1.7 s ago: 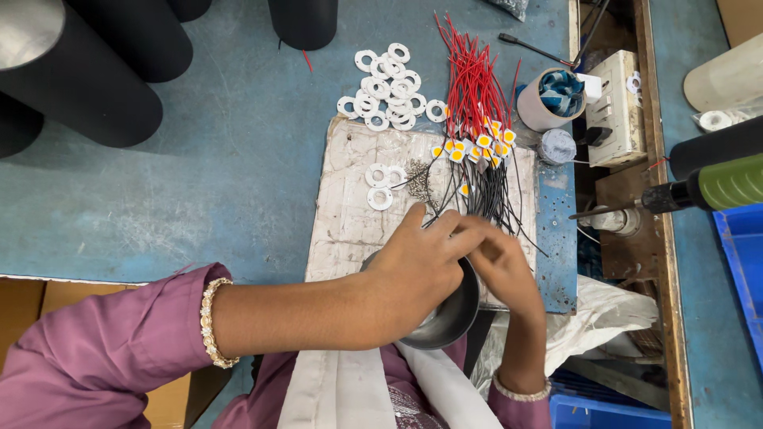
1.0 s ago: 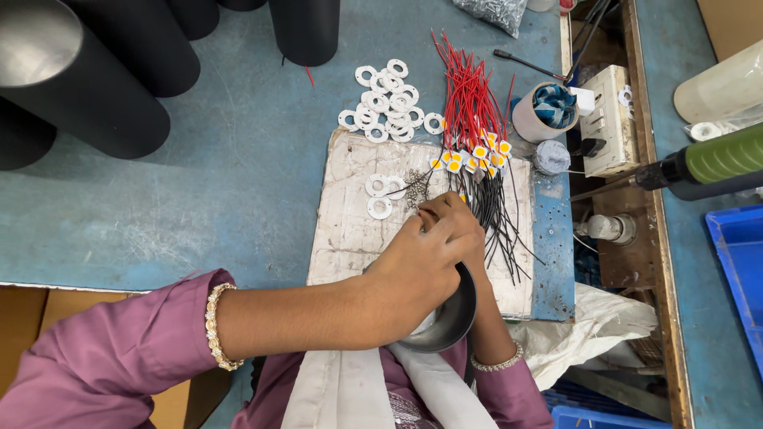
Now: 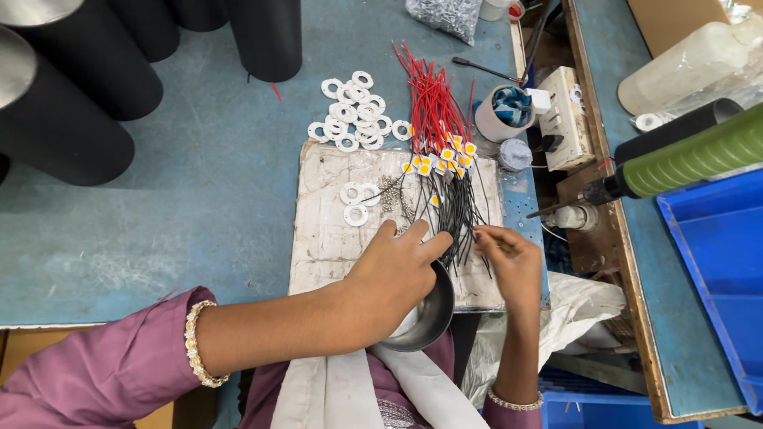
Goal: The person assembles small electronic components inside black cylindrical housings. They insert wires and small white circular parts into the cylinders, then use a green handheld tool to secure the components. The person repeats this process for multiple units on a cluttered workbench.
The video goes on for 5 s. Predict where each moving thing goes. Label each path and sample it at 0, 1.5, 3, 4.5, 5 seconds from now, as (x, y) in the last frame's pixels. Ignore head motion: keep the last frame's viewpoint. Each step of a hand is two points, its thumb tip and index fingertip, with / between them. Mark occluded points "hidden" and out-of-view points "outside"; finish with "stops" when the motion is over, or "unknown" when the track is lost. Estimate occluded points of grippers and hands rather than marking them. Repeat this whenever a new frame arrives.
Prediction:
black cylindrical housing: (408, 304) (404, 295) (411, 290) (419, 294) (407, 285)
green electric screwdriver: (709, 150) (709, 150) outside (613, 325) (692, 331)
left hand: (395, 302)/(401, 290) (388, 287)/(397, 281) (404, 280)/(407, 272) (418, 289)/(418, 280) (407, 276)/(410, 269)
right hand: (481, 235)/(479, 225) (519, 198)/(530, 200) outside (657, 353)/(544, 291) outside/(593, 282)

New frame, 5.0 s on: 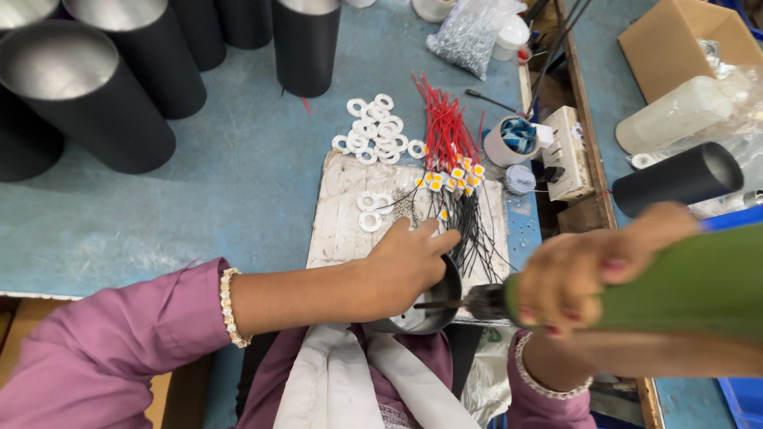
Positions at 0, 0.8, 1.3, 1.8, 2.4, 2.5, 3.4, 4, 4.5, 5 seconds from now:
black cylindrical housing: (414, 292) (399, 285) (406, 286) stops
green electric screwdriver: (668, 286) (565, 161) (549, 156) (661, 167) (667, 162) (667, 162) (660, 160) (721, 234) (665, 271) (622, 241)
left hand: (413, 286)/(416, 279) (356, 263)/(383, 255) (358, 250)/(374, 241) (395, 221)/(405, 211) (393, 220)/(400, 217) (393, 221)/(400, 218) (400, 225)/(401, 218) (403, 357)/(399, 288) (372, 350)/(365, 300) (371, 352)/(365, 311)
right hand: outside/(591, 285) (600, 211)/(519, 161) (590, 190)/(506, 158) (722, 221)/(583, 170) (735, 218)/(583, 167) (735, 219)/(583, 168) (731, 214)/(578, 171) outside/(742, 216) outside/(618, 254) (736, 309)/(549, 239)

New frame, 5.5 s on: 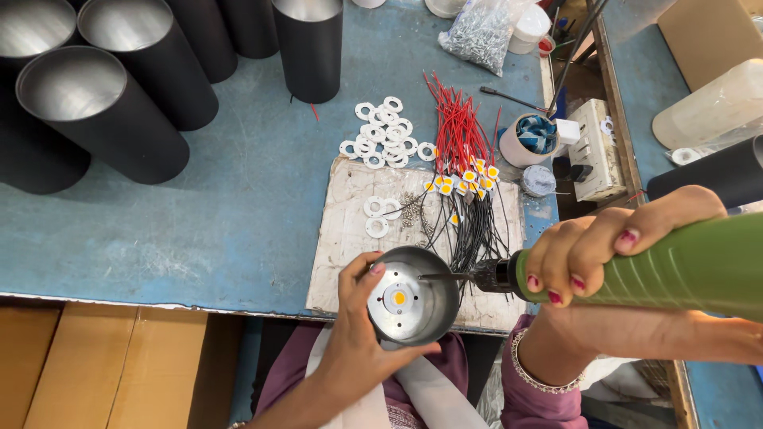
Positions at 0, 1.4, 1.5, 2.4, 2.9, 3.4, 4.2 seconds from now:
green electric screwdriver: (680, 267) (688, 292) (687, 289) (639, 276) (628, 253) (610, 180) (612, 218)
left hand: (439, 353)/(379, 267) (382, 299)/(394, 270) (383, 298)/(395, 273) (403, 303)/(411, 280) (402, 298)/(411, 282) (400, 272)/(407, 266) (381, 277)/(412, 230)
right hand: outside/(635, 255) outside/(638, 268) outside/(639, 268) (752, 369)/(562, 262) (749, 335)/(528, 251) (678, 274)/(487, 222) (674, 309)/(473, 245)

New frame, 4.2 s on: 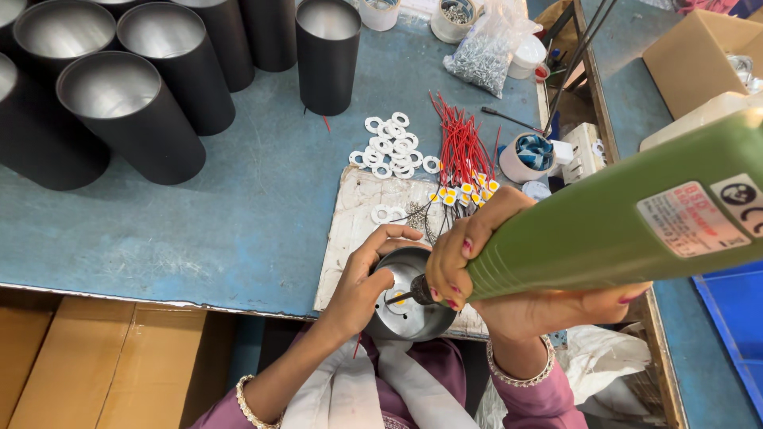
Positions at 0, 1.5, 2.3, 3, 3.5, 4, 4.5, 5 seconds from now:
black cylindrical housing: (409, 294) (399, 101) (408, 45) stops
green electric screwdriver: (608, 226) (738, 301) (748, 119) stops
black cylindrical housing: (131, 118) (131, 118) (131, 118) (342, 223) (412, 254) (411, 261) (411, 261) (414, 269)
LED chip with red and black wires: hidden hidden hidden hidden hidden (486, 235) (481, 226) (434, 269)
left hand: (386, 282)/(417, 238) (360, 73)/(350, 85) (306, 31)/outside (339, 271)/(318, 249) (420, 292)/(402, 268) (430, 202)/(435, 186) (339, 217)/(337, 204) (399, 260)/(394, 230)
right hand: (668, 304)/(480, 248) outside/(672, 303) (599, 272)/(597, 262) (471, 240)/(476, 230) (478, 211)/(483, 215) (539, 273)/(552, 262) (562, 283)/(574, 271) (471, 294)/(476, 279)

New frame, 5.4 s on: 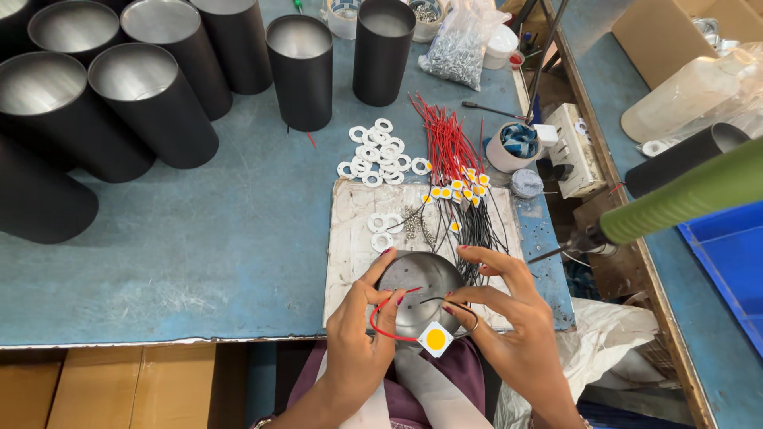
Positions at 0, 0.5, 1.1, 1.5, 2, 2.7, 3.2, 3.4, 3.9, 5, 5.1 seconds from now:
black cylindrical housing: (418, 296) (416, 292) (415, 292) (417, 292) (418, 289) (421, 292) (396, 262) (396, 262) (398, 265) (431, 304) (430, 303)
LED chip with red and black wires: (435, 340) (425, 332) (433, 332) (447, 305) (447, 302) (458, 291) (419, 236) (430, 241) (433, 254) (444, 288) (438, 291)
left hand: (398, 296)/(384, 288) (394, 290)/(381, 295) (395, 289)/(380, 294) (406, 266)/(397, 263) (410, 265)/(403, 263) (397, 264)/(406, 260) (380, 231)/(394, 221) (383, 231)/(381, 226) (405, 232)/(410, 233) (402, 294)/(401, 295) (403, 300)/(394, 289)
right hand: (449, 314)/(452, 297) (434, 313)/(437, 292) (429, 315)/(428, 295) (426, 305)/(427, 288) (427, 304)/(428, 287) (435, 313)/(436, 289) (410, 261)/(424, 262) (421, 276)/(431, 237) (415, 309)/(440, 269) (460, 305)/(444, 294) (454, 307)/(440, 295)

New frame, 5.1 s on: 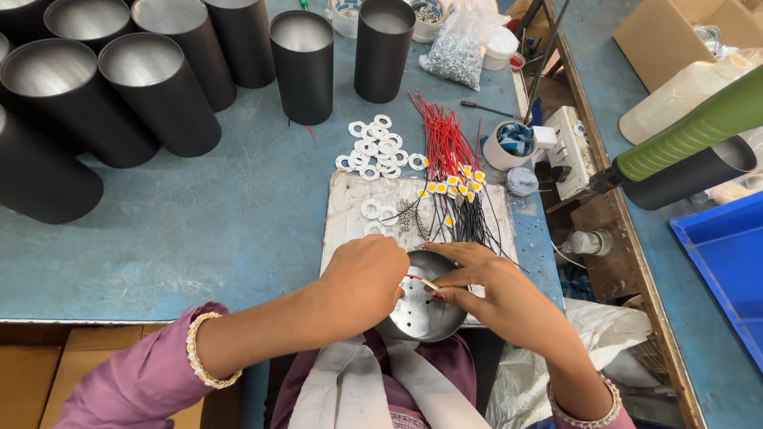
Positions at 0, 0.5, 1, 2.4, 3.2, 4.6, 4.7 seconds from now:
LED chip with red and black wires: (430, 284) (433, 284) (423, 274) (416, 276) (418, 272) (422, 267) (422, 266)
thin white paste applicator stick: hidden hidden hidden (536, 187) (539, 186) (537, 194) (549, 198)
left hand: (396, 291)/(388, 281) (389, 287)/(390, 281) (408, 281)/(408, 277) (399, 284)/(403, 280) (402, 278)/(405, 275) (407, 275)/(410, 271) (410, 273)/(415, 268)
right hand: (445, 298)/(432, 287) (450, 295)/(435, 280) (451, 287)/(445, 273) (534, 189)/(533, 187) (550, 186)/(550, 185) (546, 185)/(543, 184) (564, 196)/(561, 193)

